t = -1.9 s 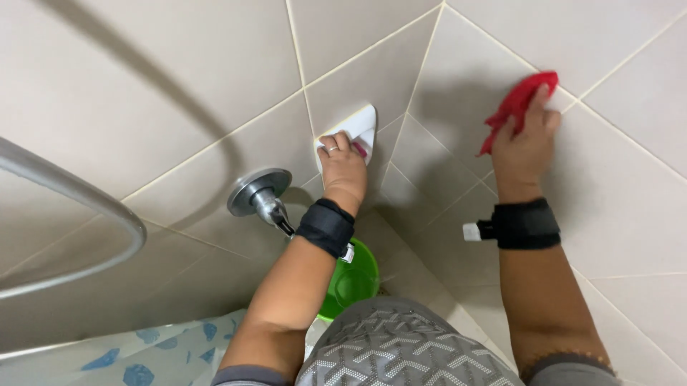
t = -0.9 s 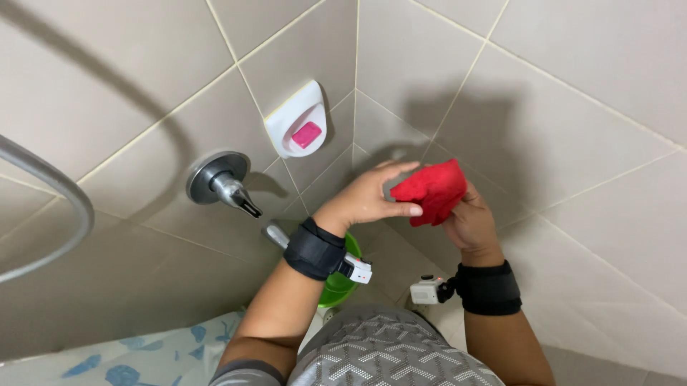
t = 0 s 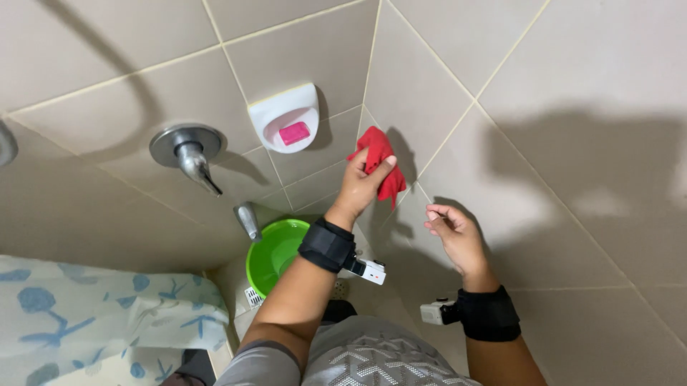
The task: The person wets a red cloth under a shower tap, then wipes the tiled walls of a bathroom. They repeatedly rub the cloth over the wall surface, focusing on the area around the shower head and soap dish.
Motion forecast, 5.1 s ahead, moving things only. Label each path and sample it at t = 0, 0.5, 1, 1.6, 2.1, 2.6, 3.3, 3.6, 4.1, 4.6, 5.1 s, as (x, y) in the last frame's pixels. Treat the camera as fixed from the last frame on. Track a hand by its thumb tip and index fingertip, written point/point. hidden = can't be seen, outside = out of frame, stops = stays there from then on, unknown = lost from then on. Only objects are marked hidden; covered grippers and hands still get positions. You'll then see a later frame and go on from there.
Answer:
red cloth: (381, 163) (389, 96) (372, 90) (384, 167) (379, 178) (383, 183) (363, 142) (385, 84) (380, 110) (390, 75) (423, 91)
left hand: (391, 160)/(390, 158) (427, 113)/(409, 77) (399, 98)/(392, 78) (368, 141)/(386, 147) (369, 159)/(385, 159) (365, 170)/(359, 163) (364, 144)/(352, 133) (399, 86)/(383, 72) (389, 112)/(377, 100) (402, 79)/(387, 67) (442, 119)/(437, 86)
right hand: (433, 215)/(427, 209) (426, 207)/(421, 204) (427, 208)/(423, 208) (423, 166)/(396, 171) (406, 167)/(389, 164) (403, 170)/(390, 168) (409, 176)/(405, 172) (417, 181)/(411, 179) (429, 179)/(416, 183) (431, 183)/(419, 188) (434, 190)/(421, 194)

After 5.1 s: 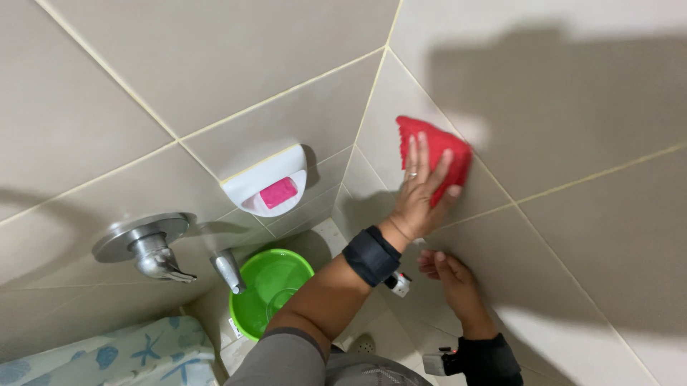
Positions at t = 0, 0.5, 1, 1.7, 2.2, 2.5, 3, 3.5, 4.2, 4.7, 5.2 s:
red cloth: (433, 155) (377, 166) (436, 193) (433, 147) (380, 133) (461, 130) (372, 146) (413, 38) (492, 46) (407, 56) (632, 35)
left hand: (459, 193)/(452, 151) (392, 168)/(371, 153) (457, 229)/(454, 195) (457, 185)/(440, 137) (397, 143)/(376, 120) (489, 173)/(484, 128) (381, 144)/(362, 133) (457, 51)/(428, 1) (512, 89)/(500, 32) (435, 75)/(414, 27) (645, 108)/outside
right hand: (441, 255)/(424, 255) (441, 253)/(424, 254) (448, 262)/(430, 266) (444, 269)/(426, 270) (446, 268)/(429, 268) (446, 264)/(429, 267) (440, 262)/(425, 267) (437, 261)/(423, 264) (433, 262)/(420, 265) (431, 262)/(419, 262) (431, 260)/(420, 258)

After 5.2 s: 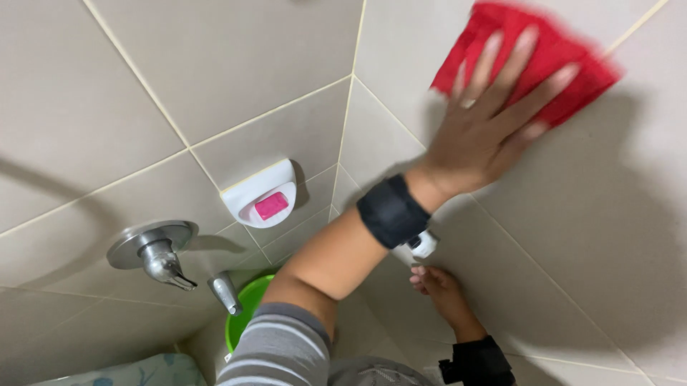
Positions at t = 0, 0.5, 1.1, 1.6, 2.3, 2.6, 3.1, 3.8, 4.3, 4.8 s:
red cloth: (524, 66) (376, 21) (388, 163) (388, 224) (465, 275) (479, 275) (516, 270) (283, 141) (323, 163) (286, 148)
left hand: (545, 114)/(564, 67) outside (409, 179)/(395, 154) (393, 230)/(387, 212) (448, 260)/(460, 247) (468, 267)/(472, 250) (396, 181)/(385, 158) (272, 162)/(264, 117) (273, 149)/(263, 105) (278, 146)/(266, 105)
right hand: (423, 269)/(414, 270) (419, 267)/(408, 267) (420, 280)/(411, 280) (420, 294)/(412, 293) (462, 314)/(465, 284) (478, 299)/(488, 288) (488, 276)/(500, 292) (275, 146)/(270, 129) (322, 171)/(323, 154) (278, 153)/(277, 138)

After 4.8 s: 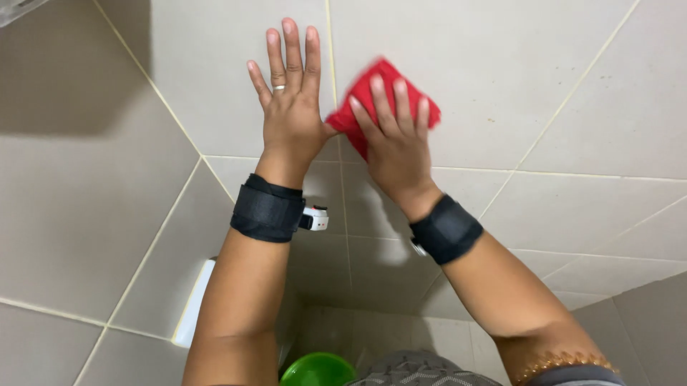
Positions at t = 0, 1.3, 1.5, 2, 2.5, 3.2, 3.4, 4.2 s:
red cloth: (383, 105) (380, 130) (415, 150) outside outside outside hidden hidden
left hand: (351, 127)/(312, 35) (332, 124)/(314, 36) (328, 123)/(310, 37) (409, 39)/outside unknown
right hand: (366, 135)/(355, 101) (360, 153)/(350, 138) (399, 179)/(385, 164) outside outside outside unknown

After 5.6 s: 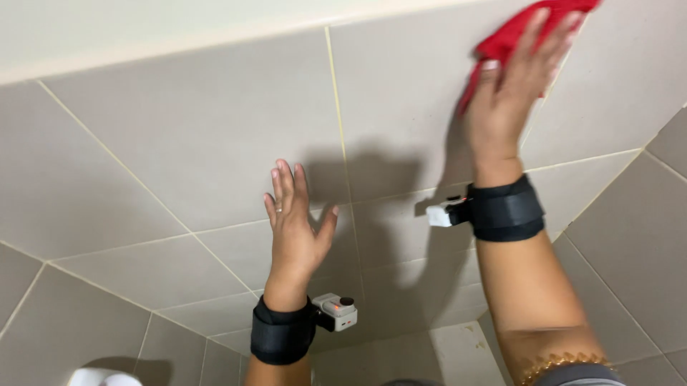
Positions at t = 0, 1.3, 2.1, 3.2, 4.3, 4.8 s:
red cloth: (521, 41) (370, 157) (379, 188) (354, 174) (262, 223) (298, 282)
left hand: (331, 209)/(294, 165) (341, 222)/(315, 182) (311, 250)/(275, 226) (281, 291)/(264, 275) (255, 304)/(245, 291) (257, 291)/(262, 262)
right hand: (491, 68)/(536, 30) (363, 182)/(348, 156) (376, 209)/(361, 189) (341, 205)/(333, 174) (277, 238)/(253, 236) (309, 257)/(290, 251)

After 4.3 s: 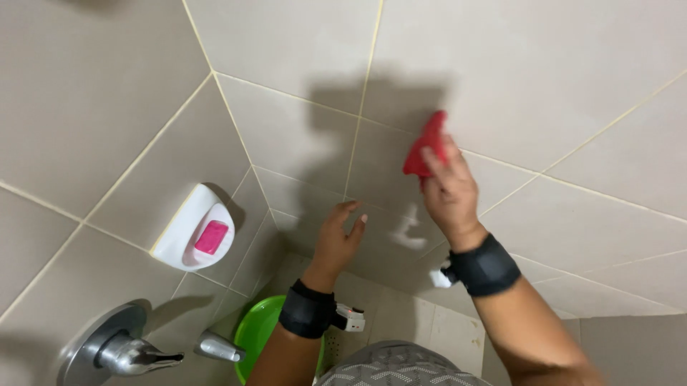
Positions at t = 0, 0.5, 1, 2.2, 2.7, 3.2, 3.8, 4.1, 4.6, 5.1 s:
red cloth: (428, 148) (437, 226) (414, 223) (382, 167) (365, 180) (382, 187) (397, 179) (408, 147) (413, 169) (406, 196)
left hand: (365, 219)/(360, 201) (398, 213)/(405, 186) (393, 213)/(398, 209) (402, 182)/(393, 160) (388, 189)/(362, 172) (404, 203)/(405, 185) (414, 204)/(413, 183) (437, 171)/(418, 142) (436, 191)/(430, 167) (422, 219)/(424, 196)
right hand: (431, 170)/(415, 156) (463, 209)/(438, 190) (461, 214)/(433, 203) (458, 216)/(454, 201) (458, 234)/(450, 226) (467, 238)/(460, 230) (487, 242)/(478, 235) (493, 246)/(484, 239) (502, 253)/(493, 245) (503, 257)/(494, 249)

